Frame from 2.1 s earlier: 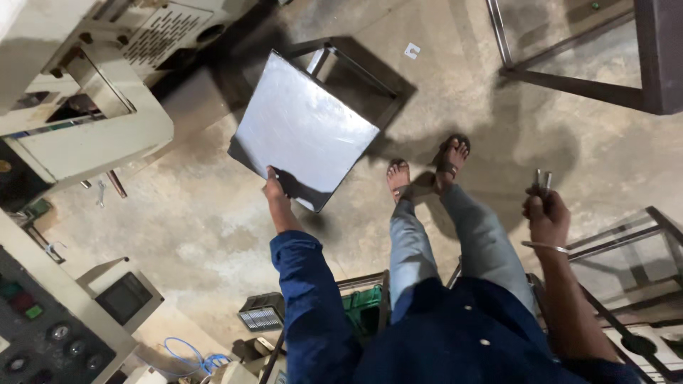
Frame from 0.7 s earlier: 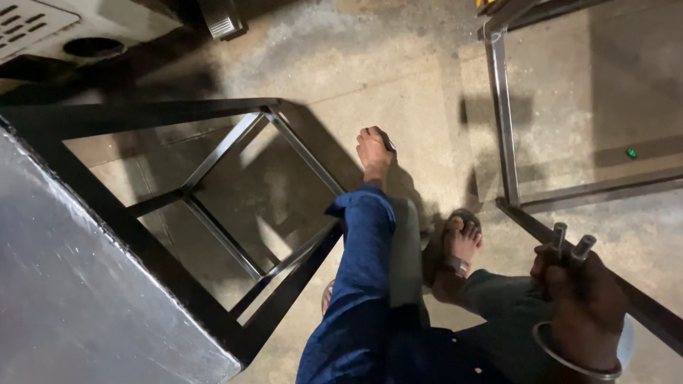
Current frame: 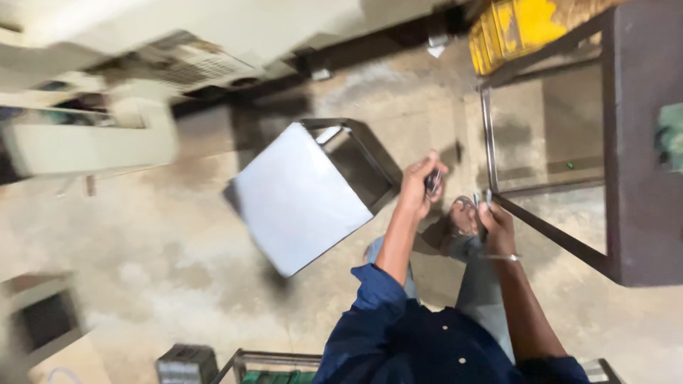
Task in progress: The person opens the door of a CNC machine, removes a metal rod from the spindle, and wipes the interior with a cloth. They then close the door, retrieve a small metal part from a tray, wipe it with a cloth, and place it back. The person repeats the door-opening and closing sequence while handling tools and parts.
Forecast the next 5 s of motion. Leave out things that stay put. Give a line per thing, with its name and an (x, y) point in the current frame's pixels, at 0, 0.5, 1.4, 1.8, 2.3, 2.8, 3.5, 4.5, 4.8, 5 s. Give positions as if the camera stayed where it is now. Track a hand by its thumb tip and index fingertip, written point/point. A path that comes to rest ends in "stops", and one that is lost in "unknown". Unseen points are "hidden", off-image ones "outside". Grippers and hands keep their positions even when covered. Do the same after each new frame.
pair of machined steel rods: (482, 203) (498, 266) (639, 316) outside (532, 316) (516, 349) (532, 330) (534, 346) (522, 342) (518, 342)
small flat metal snap gauge: (432, 181) (450, 278) (592, 338) (491, 282) (461, 307) (460, 346) (477, 339) (472, 330) (475, 376) (468, 361)
left hand: (433, 156)/(441, 167) (447, 207)/(447, 208) (581, 240)/(582, 219) (488, 211)/(478, 200) (483, 220)/(480, 204) (492, 250)/(477, 222) (518, 249)/(509, 221) (511, 240)/(492, 204) (506, 276)/(490, 243) (501, 263)/(479, 228)
right hand: (479, 201)/(470, 207) (474, 280)/(487, 279) (580, 340)/(597, 307) (521, 370)/(618, 379) (496, 327)/(493, 324) (478, 349)/(488, 338) (497, 332)/(516, 330) (488, 348)/(501, 335) (476, 350)/(495, 337) (475, 346)/(496, 338)

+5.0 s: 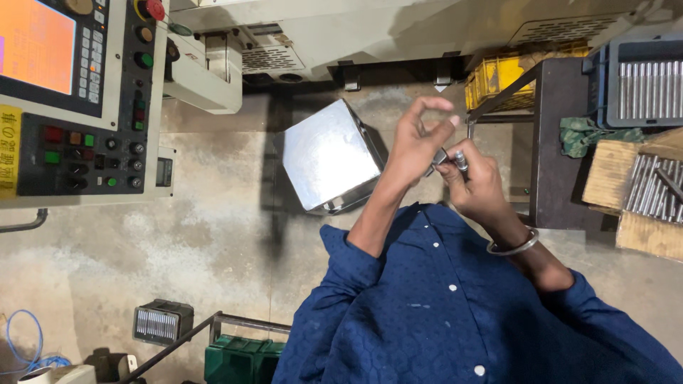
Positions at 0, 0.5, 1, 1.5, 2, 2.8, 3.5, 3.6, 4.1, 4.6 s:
pair of machined steel rods: (458, 161) (464, 161) (458, 159) (456, 153) (437, 161) (639, 105) (631, 93) (622, 96) hidden hidden
small flat metal snap gauge: (437, 160) (432, 151) (433, 160) (432, 152) (416, 157) (418, 121) (472, 68) (471, 64) (465, 53) (535, 95)
green cloth rag: (589, 135) (589, 135) (589, 135) (589, 135) (589, 135) (589, 135) (589, 135) (589, 135) (559, 128) (562, 152)
left hand: (455, 123)/(449, 109) (448, 115)/(443, 106) (447, 124)/(444, 112) (448, 114)/(449, 108) (426, 117)/(422, 106) (434, 95)/(433, 97) (491, 41)/(490, 48) (490, 38)/(490, 45) (484, 33)/(484, 38) (547, 84)/(548, 87)
right hand: (440, 163)/(449, 163) (446, 163)/(446, 165) (439, 160)/(445, 164) (438, 150)/(442, 155) (423, 162)/(429, 164) (613, 109)/(629, 102) (618, 103)/(631, 89) (614, 108)/(619, 95) (539, 128)/(554, 142) (556, 152)/(553, 167)

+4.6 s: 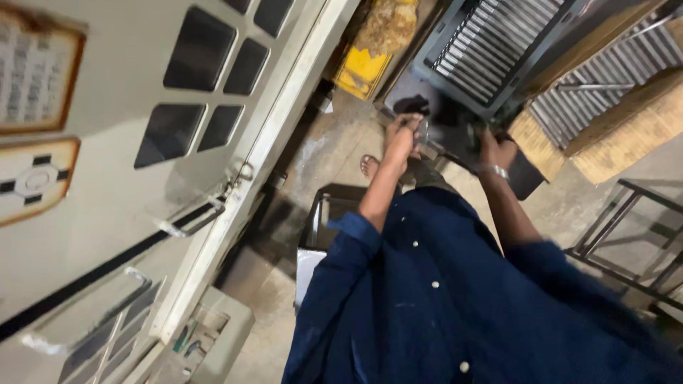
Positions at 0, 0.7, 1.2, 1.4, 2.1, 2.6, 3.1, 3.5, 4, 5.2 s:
small flat metal snap gauge: (420, 130) (353, 178) (352, 186) (360, 191) (344, 194) (364, 194) (380, 198) (377, 197) (384, 214) (356, 279)
green cloth rag: (486, 134) (390, 124) (372, 124) (370, 191) (397, 148) (405, 204) (404, 229) (401, 214) (409, 224) (524, 116)
left hand: (418, 115)/(422, 113) (347, 151)/(337, 147) (343, 158)/(338, 134) (352, 148)/(358, 124) (348, 163)/(353, 161) (346, 164)/(342, 142) (364, 168)/(358, 147) (364, 176)/(339, 143) (364, 188)/(339, 157) (368, 249)/(403, 236)
right hand: (480, 129)/(490, 140) (377, 102)/(378, 90) (365, 121)/(365, 108) (380, 189)/(372, 169) (414, 148)/(423, 124) (415, 194)/(402, 176) (403, 221)/(387, 206) (399, 206)/(389, 195) (411, 211)/(398, 200) (473, 136)/(483, 124)

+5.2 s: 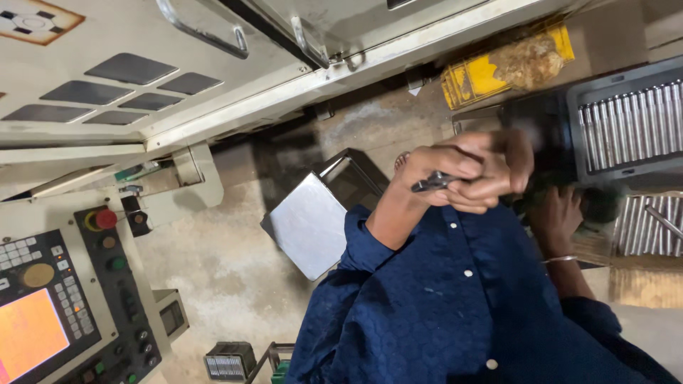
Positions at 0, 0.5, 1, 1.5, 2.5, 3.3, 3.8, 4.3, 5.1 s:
small flat metal snap gauge: (432, 182) (436, 184) (451, 173) (466, 162) hidden (448, 118) (478, 116) (477, 101) (453, 134)
green cloth rag: (587, 205) (582, 213) (537, 195) (527, 154) (551, 190) (540, 201) stops
left hand: (473, 162)/(513, 172) (479, 171)/(518, 187) (491, 125)/(507, 93) (445, 90)/(458, 80) (486, 108)/(499, 103) (458, 87)/(464, 82) (474, 97)/(466, 80) (462, 107)/(459, 106) (454, 131)/(448, 124)
right hand: (531, 191)/(547, 188) (532, 205)/(544, 193) (564, 181)/(593, 169) (509, 178)/(511, 168) (553, 195)/(564, 173) (535, 147)/(546, 138) (473, 123)/(473, 114) (484, 102)/(479, 94) (464, 130)/(460, 127)

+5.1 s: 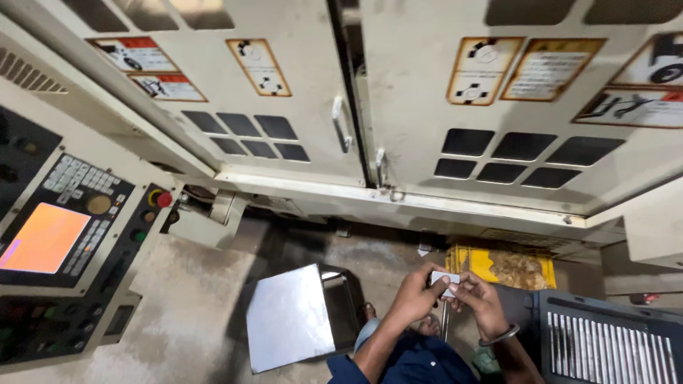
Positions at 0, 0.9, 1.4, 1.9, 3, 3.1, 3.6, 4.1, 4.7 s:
small flat metal snap gauge: (445, 283) (375, 271) (480, 321) (505, 317) stops
left hand: (447, 279)/(443, 273) (366, 263)/(363, 252) (375, 262)/(376, 250) (363, 259)/(366, 251) (366, 102)/(340, 90) (369, 103)/(343, 90) (365, 105)/(340, 88) (364, 107)/(341, 89) (365, 110)/(348, 109)
right hand: (454, 287)/(452, 285) (385, 274)/(384, 274) (486, 312)/(478, 312) (467, 298)/(455, 297) (366, 177)/(375, 158) (369, 175)/(376, 158) (373, 170)/(378, 157) (380, 178)/(384, 166) (383, 178)/(383, 166)

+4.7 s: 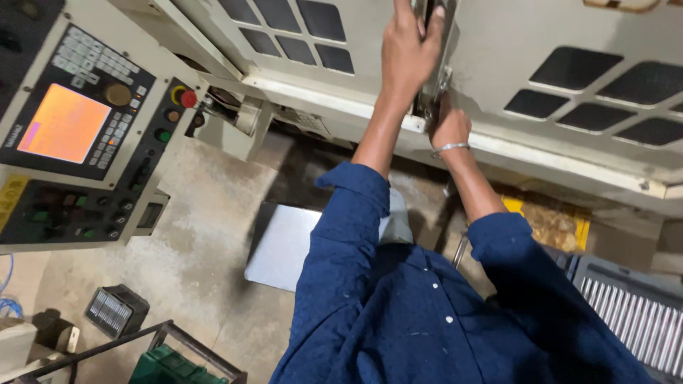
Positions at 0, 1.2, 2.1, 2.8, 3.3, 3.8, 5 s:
left hand: (440, 12)/(416, 8) (437, 7)/outside (430, 23)/outside (423, 76)/(413, 45) (420, 75)/(415, 51) (420, 76)/(417, 54) (421, 72)/(415, 59)
right hand: (435, 108)/(439, 93) (432, 115)/(442, 88) (429, 119)/(432, 107) (426, 122)/(430, 124) (423, 120)/(430, 124) (418, 117)/(422, 119) (417, 115)/(426, 112)

